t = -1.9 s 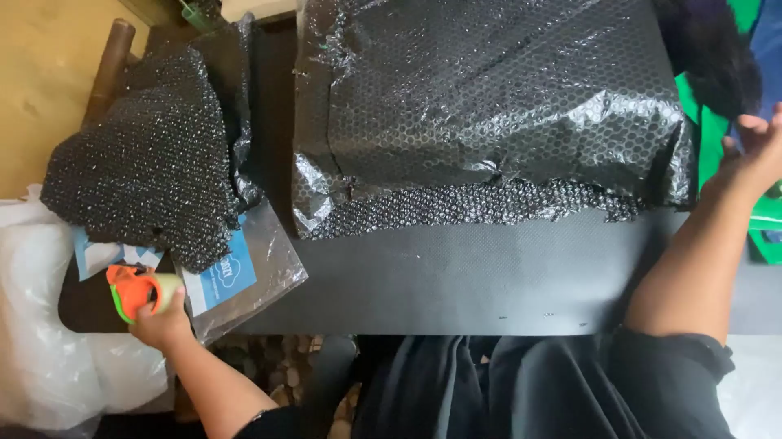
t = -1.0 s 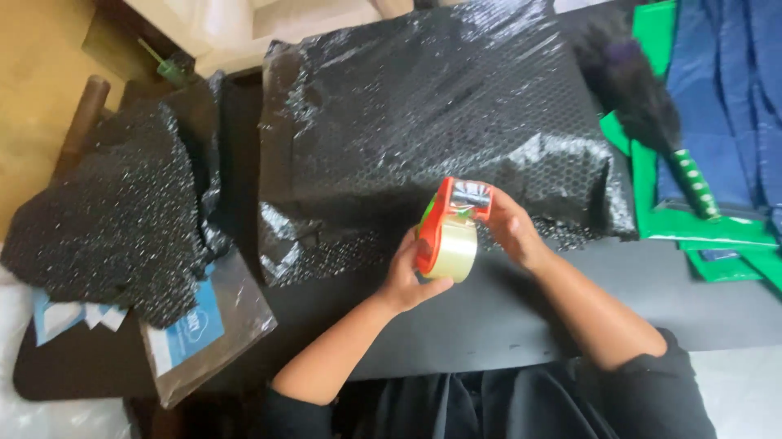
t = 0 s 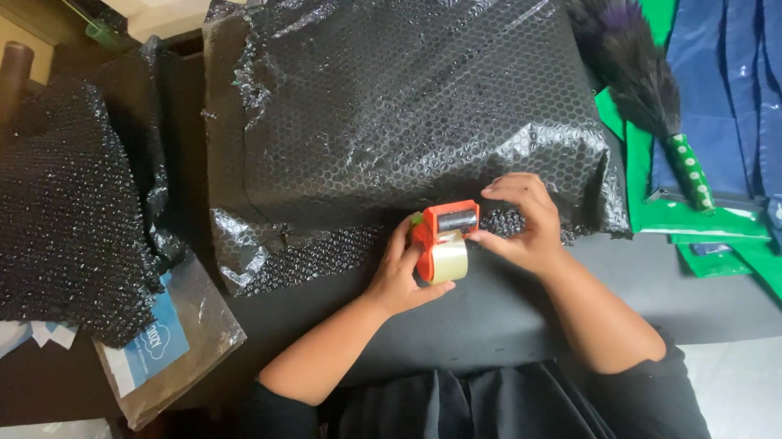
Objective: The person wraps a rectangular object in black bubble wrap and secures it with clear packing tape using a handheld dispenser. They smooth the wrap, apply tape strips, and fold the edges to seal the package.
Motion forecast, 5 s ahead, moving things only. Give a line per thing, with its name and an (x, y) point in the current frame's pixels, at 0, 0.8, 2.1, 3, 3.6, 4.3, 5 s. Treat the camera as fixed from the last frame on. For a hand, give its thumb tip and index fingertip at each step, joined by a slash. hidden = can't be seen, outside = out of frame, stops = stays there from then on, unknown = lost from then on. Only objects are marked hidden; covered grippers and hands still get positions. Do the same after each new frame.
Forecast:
orange and green tape dispenser: (444, 244) (450, 236) (453, 323) (454, 349) (454, 357) (263, 321) (174, 314)
clear tape strip: hidden hidden hidden (539, 324) (511, 326) (498, 335) (587, 251)
left hand: (455, 286)/(435, 227) (456, 280)/(447, 261) (448, 371)/(424, 355) (446, 397)/(422, 374) (444, 404)/(426, 381) (271, 369)/(255, 360) (176, 295)/(155, 303)
right hand: (467, 234)/(484, 195) (474, 212)/(485, 210) (507, 323)/(521, 331) (562, 310)/(589, 318) (502, 306)/(524, 307) (512, 344)/(533, 345) (557, 269)/(606, 256)

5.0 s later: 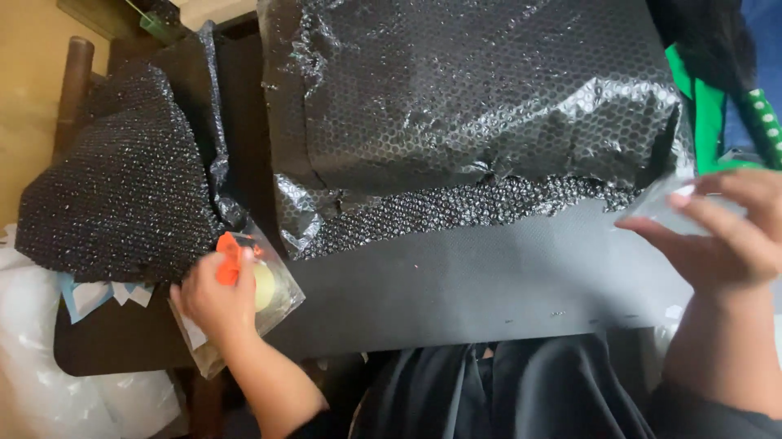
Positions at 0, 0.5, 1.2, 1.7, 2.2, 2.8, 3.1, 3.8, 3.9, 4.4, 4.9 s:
black bubble-wrapped package: (470, 98) (470, 98) (515, 156) (508, 160) (477, 160) (482, 157) (477, 159) (467, 164) (466, 163) (460, 164) (453, 168)
clear tape strip: (657, 201) hidden hidden (485, 105) (351, 54) (332, 104) (313, 123) (304, 153) (320, 163) (328, 178) (327, 170)
left hand: (245, 253)/(228, 260) (284, 147)/(255, 121) (327, 277)/(309, 226) (327, 186)/(316, 147) (350, 186)/(347, 146) (333, 195)/(354, 161) (330, 164)/(321, 132) (352, 202)/(344, 164) (353, 201)/(344, 167) (350, 198)/(341, 167) (346, 199)/(316, 157)
right hand: (623, 222)/(680, 205) (680, 70)/outside (715, 164)/(733, 149) (527, 153)/(477, 91) (380, 149)/(359, 62) (369, 165)/(338, 103) (368, 175)/(317, 121) (367, 156)/(314, 146) (359, 153)/(325, 158) (329, 177)/(330, 157) (334, 172)/(343, 165)

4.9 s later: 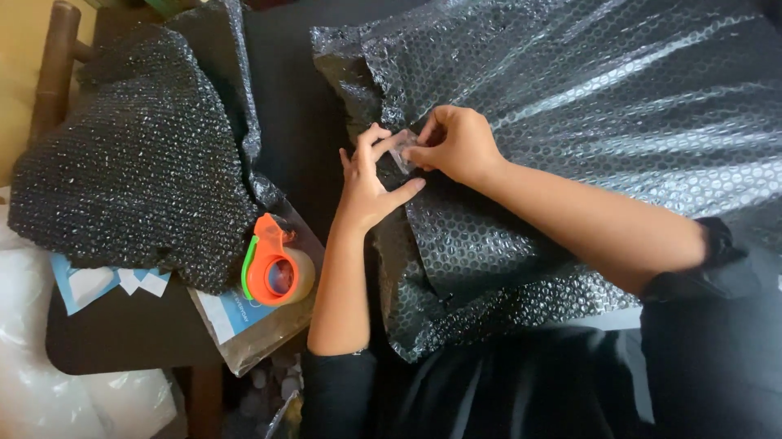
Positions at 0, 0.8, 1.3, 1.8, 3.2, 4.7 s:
black bubble-wrapped package: (556, 152) (555, 154) (553, 155) (551, 154) (547, 151) (606, 155)
left hand: (425, 183)/(393, 136) (423, 181)/(393, 167) (422, 183)/(393, 167) (426, 184)/(393, 166) (379, 163)/(371, 133) (385, 168)/(357, 126)
right hand: (413, 153)/(423, 145) (412, 163)/(429, 140) (416, 164)/(418, 162) (445, 160)/(416, 162) (393, 242)/(392, 166) (619, 292)/(601, 247)

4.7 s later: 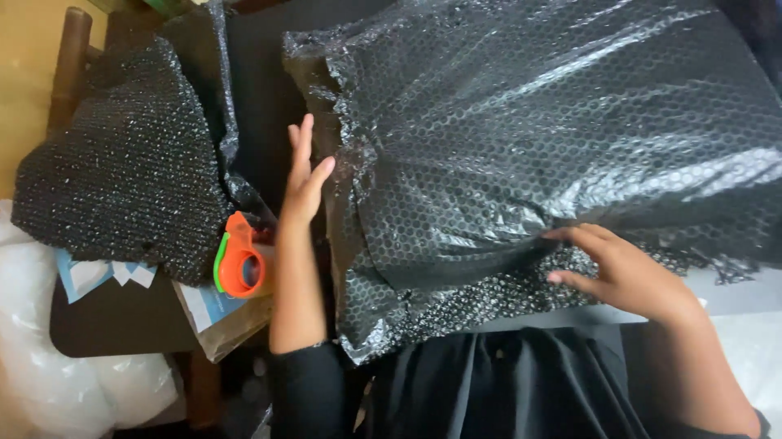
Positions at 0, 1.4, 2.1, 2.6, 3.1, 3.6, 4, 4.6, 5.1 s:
orange and green tape dispenser: (243, 260) (253, 253) (207, 297) (276, 303) (532, 263) (517, 256) (516, 259) (511, 260) (524, 273)
black bubble-wrapped package: (538, 146) (517, 117) stops
left hand: (331, 161)/(308, 122) (304, 234)/(256, 219) (226, 315)/(197, 309) (347, 323)/(312, 292) (536, 299)/(521, 256) (521, 292)/(508, 248) (531, 302)/(518, 266) (524, 315)/(507, 294) (561, 333)/(530, 301)
right hand: (552, 281)/(543, 237) (599, 243)/(568, 230) (519, 302)/(511, 229) (439, 356)/(456, 345) (604, 239)/(618, 217) (566, 243)/(582, 211) (564, 236)/(584, 217) (582, 238)/(596, 248) (594, 266)/(612, 273)

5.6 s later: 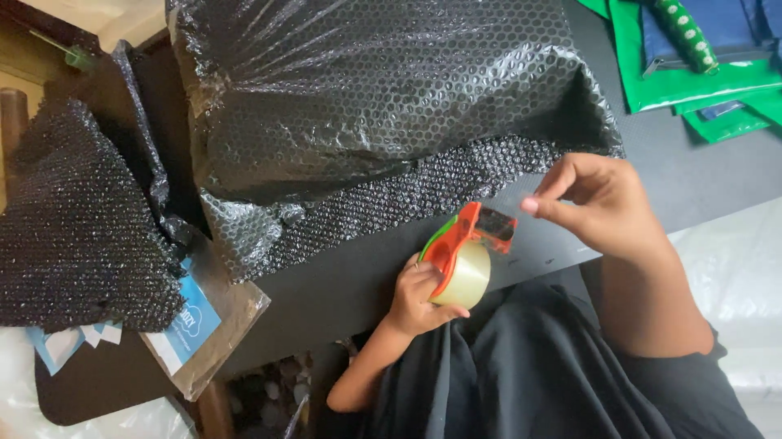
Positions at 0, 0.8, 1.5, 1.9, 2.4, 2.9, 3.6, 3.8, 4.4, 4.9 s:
orange and green tape dispenser: (462, 259) (464, 267) (468, 268) (459, 266) (464, 268) (515, 260) (495, 241) (493, 241) (495, 241) (485, 246)
clear tape strip: (516, 199) (504, 217) (510, 227) (508, 222) (695, 209) outside outside outside stops
left hand: (469, 317)/(440, 293) (468, 319)/(448, 296) (470, 318)/(450, 300) (467, 324)/(454, 294) (465, 318)/(454, 285) (508, 313)/(499, 280) (490, 289)/(477, 262) (490, 292)/(481, 254) (513, 296)/(489, 251) (503, 305)/(489, 262)
right hand: (523, 206)/(549, 211) (487, 206)/(509, 205) (495, 212)/(516, 217) (500, 209)/(522, 214) (700, 202)/(724, 198) outside outside outside (525, 211)/(540, 188) (519, 217)/(528, 226)

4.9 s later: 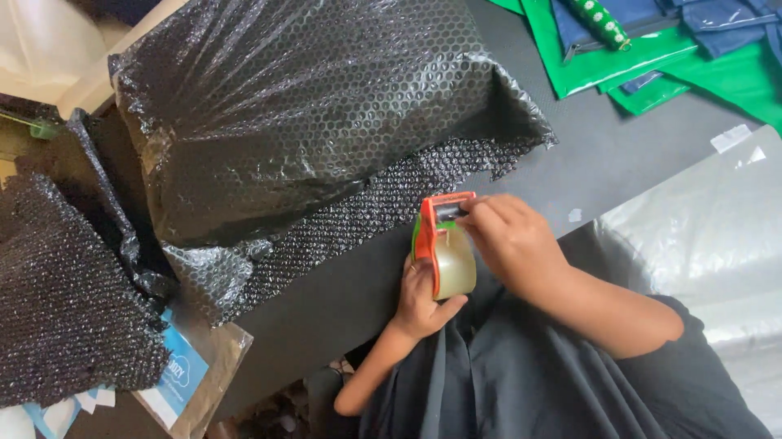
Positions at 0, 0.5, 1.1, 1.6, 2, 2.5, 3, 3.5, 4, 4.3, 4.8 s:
orange and green tape dispenser: (445, 246) (446, 248) (449, 256) (451, 257) (453, 259) (449, 262) (446, 261) (446, 261) (441, 256) stops
clear tape strip: hidden hidden (472, 194) (465, 199) (470, 197) (615, 156) (707, 171) (689, 168) (697, 165) stops
left hand: (471, 301)/(451, 261) (476, 308)/(448, 251) (463, 307)/(449, 269) (463, 309)/(450, 277) (462, 313)/(452, 281) (455, 315)/(448, 271) (454, 313)/(450, 278) (455, 313)/(450, 275) (452, 308)/(449, 274) (460, 307)/(450, 270) (475, 306)/(451, 262)
right hand: (462, 216)/(470, 223) (465, 248)/(481, 249) (479, 208)/(509, 192) (452, 184)/(479, 175) (464, 188)/(484, 179) (614, 145)/(634, 143) (720, 166)/(734, 135) (691, 165)/(739, 139) (739, 138)/outside (582, 183)/(603, 159) (458, 221)/(469, 225)

